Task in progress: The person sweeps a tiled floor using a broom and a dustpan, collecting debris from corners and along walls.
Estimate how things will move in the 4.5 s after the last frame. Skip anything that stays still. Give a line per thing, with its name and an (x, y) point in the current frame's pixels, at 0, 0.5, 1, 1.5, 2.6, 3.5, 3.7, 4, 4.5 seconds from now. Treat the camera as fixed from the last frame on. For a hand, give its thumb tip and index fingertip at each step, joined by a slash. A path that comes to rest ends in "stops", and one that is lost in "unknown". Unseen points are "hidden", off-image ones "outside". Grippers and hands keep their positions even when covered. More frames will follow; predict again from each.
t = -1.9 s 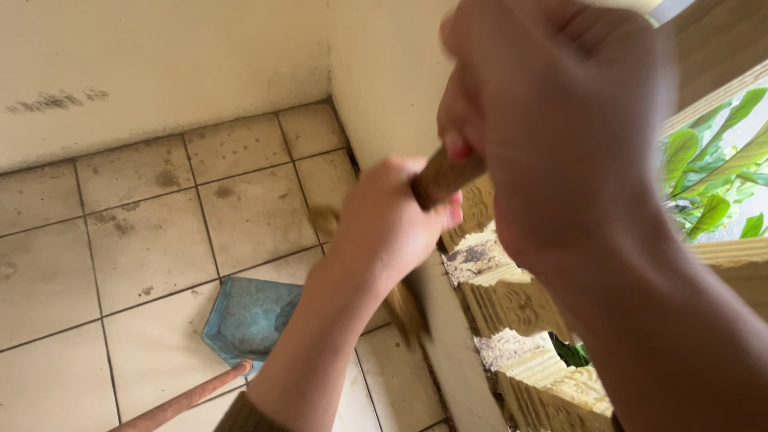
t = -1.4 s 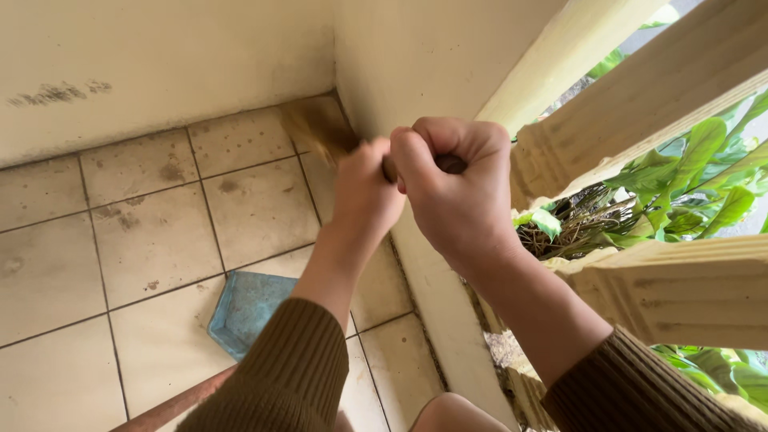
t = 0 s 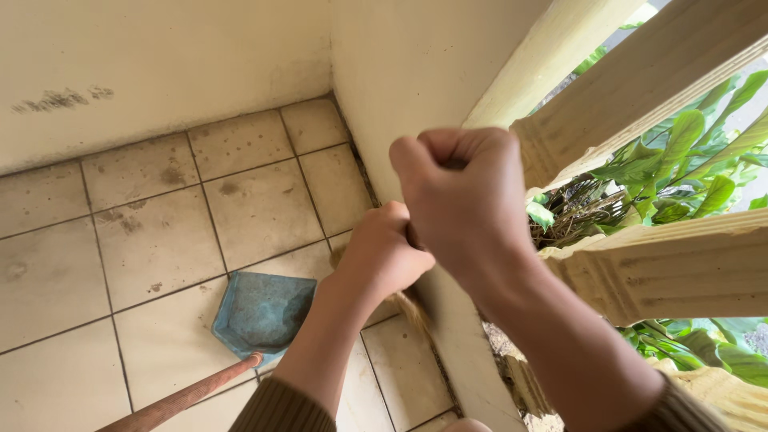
straw broom with wooden handle: (406, 302) (292, 150) (356, 228) outside outside outside outside outside (321, 109)
left hand: (426, 251)/(416, 243) (392, 124)/(411, 143) (431, 229)/(428, 229) (503, 354)/(509, 345) outside outside outside outside (431, 110)/(435, 128)
right hand: (406, 149)/(417, 201) outside/(476, 102) (414, 181)/(424, 217) (538, 265)/(542, 330) outside outside outside unknown

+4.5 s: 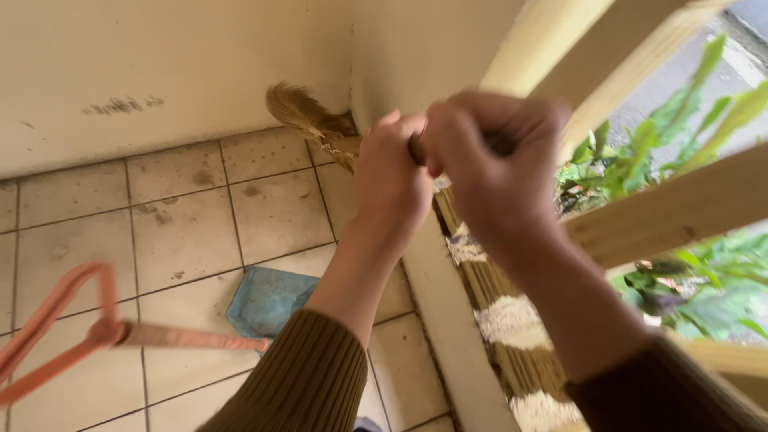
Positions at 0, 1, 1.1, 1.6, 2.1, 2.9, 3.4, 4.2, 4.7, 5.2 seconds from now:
straw broom with wooden handle: (334, 142) (323, 71) (318, 58) (325, 131) (315, 23) (330, 124) (325, 57) (321, 67) (360, 138) (357, 85)
left hand: (423, 145)/(425, 159) (402, 88)/(415, 101) (386, 74)/(391, 94) (407, 131)/(414, 134) (384, 57)/(395, 59) (418, 118)/(408, 120) (392, 102)/(383, 93) (412, 61)/(403, 69) (424, 161)/(419, 160) (455, 77)/(449, 82)
right hand: (449, 121)/(440, 163) (431, 6)/(431, 49) (403, 45)/(395, 77) (389, 12)/(402, 43) outside/(404, 7) outside (382, 55)/(389, 83) outside (405, 105)/(404, 129) outside

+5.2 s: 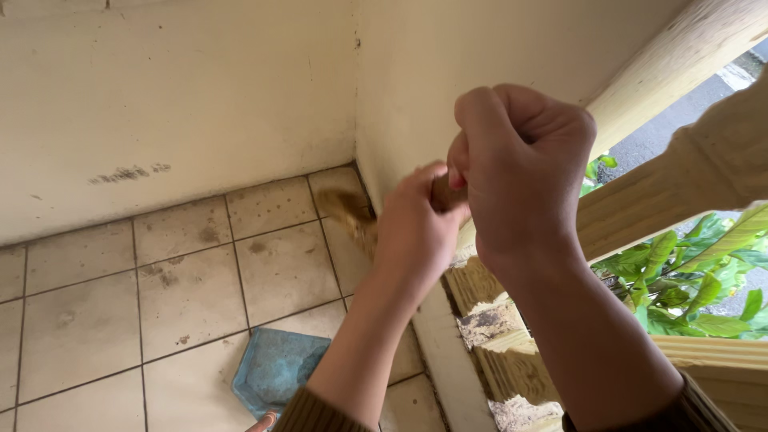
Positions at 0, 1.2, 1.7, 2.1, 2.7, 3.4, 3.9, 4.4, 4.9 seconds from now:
straw broom with wooden handle: (362, 226) (349, 209) (366, 246) (345, 279) (344, 206) (316, 225) (341, 223) (370, 318) (325, 168)
left hand: (466, 196)/(459, 199) (461, 187)/(454, 195) (437, 248)/(436, 254) (454, 263)/(445, 275) (410, 217)/(408, 226) (431, 190)/(439, 209) (406, 222)/(402, 234) (433, 244)/(438, 251) (396, 189)/(395, 200)
right hand: (473, 110)/(482, 163) (477, 112)/(479, 170) (432, 204)/(439, 240) (424, 167)/(428, 215) (403, 190)/(416, 223) (434, 64)/(450, 112) (393, 186)/(410, 219) (424, 117)/(431, 152) (389, 176)/(402, 211)

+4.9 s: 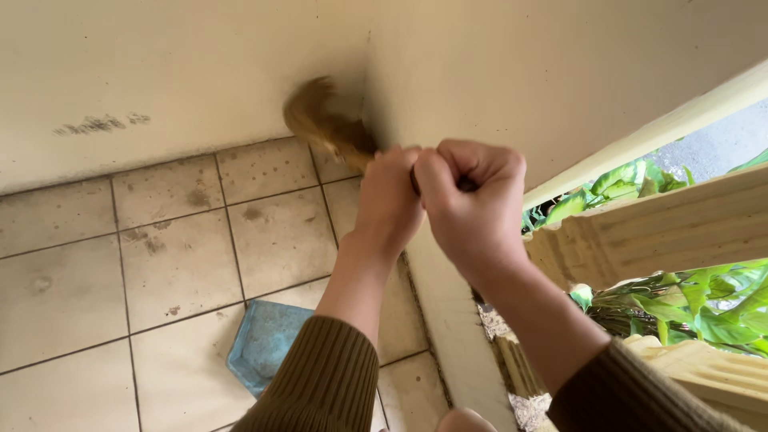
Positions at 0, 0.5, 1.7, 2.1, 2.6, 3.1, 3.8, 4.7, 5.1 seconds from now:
straw broom with wooden handle: (344, 142) (407, 344) (413, 343) (344, 118) (381, 230) (352, 104) (391, 316) (362, 176) (376, 311)
left hand: (426, 169)/(424, 182) (470, 256)/(468, 270) (481, 255)/(470, 264) (441, 126)/(453, 131) (467, 240)/(460, 253) (453, 110)/(475, 117) (480, 304)/(471, 304) (430, 201)/(425, 208) (465, 300)/(464, 305)
right hand: (430, 156)/(448, 203) (470, 135)/(493, 186) (476, 129)/(493, 183) (468, 55)/(484, 108) (463, 154)/(486, 186) outside/(533, 19) (466, 245)/(491, 290) (430, 168)/(455, 203) (463, 214)/(475, 257)

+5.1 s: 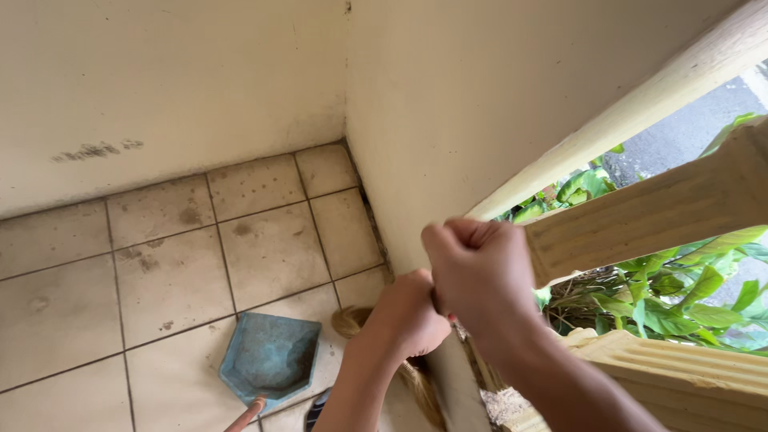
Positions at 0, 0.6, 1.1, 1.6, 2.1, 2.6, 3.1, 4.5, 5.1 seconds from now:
straw broom with wooden handle: (358, 324) (330, 149) (377, 352) (363, 369) (331, 182) (395, 377) (327, 173) (366, 229) outside
left hand: (442, 311)/(442, 316) (413, 168)/(420, 189) (476, 352)/(466, 337) (531, 306)/(530, 317) (411, 179)/(408, 193) (449, 304)/(446, 306) (418, 175)/(433, 189) (443, 245)/(441, 251) outside
right hand: (433, 235)/(443, 274) (434, 123)/(444, 172) (454, 280)/(466, 322) (671, 212)/(716, 325) (400, 169)/(426, 211) (423, 198)/(437, 236) (438, 128)/(447, 180) (451, 233)/(471, 274) outside

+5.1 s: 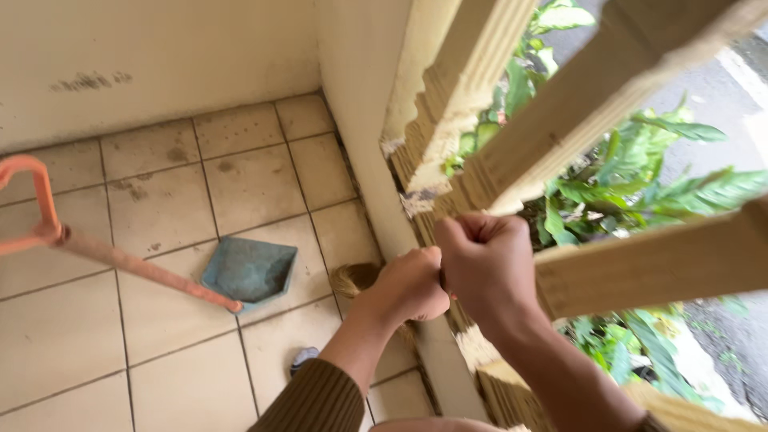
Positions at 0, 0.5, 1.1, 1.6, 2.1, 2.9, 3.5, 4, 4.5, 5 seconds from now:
straw broom with wooden handle: (361, 281) (299, 263) (333, 245) (270, 177) (315, 177) (235, 108) (296, 155) (320, 164) (334, 233) (372, 353)
blue dustpan with long orange handle: (248, 275) (248, 275) (248, 275) (248, 275) (248, 275) (248, 275) (248, 275) (248, 275) (250, 297) (269, 397)
left hand: (440, 286)/(443, 283) (424, 225)/(451, 206) (413, 250)/(405, 240) (388, 166)/(387, 171) (392, 191)/(390, 192) (354, 109)/(351, 97) (341, 193)/(346, 192) (247, 253)/(179, 286) (185, 302)/(185, 304) (197, 398)/(199, 397)
right hand: (445, 224)/(449, 261) (484, 149)/(503, 231) (382, 203)/(391, 232) (337, 37)/(354, 84) (368, 139)/(382, 164) (310, 13)/(337, 30) (328, 197)/(345, 174) (379, 237)/(380, 217) (407, 298)/(407, 287) (441, 380)/(438, 373)

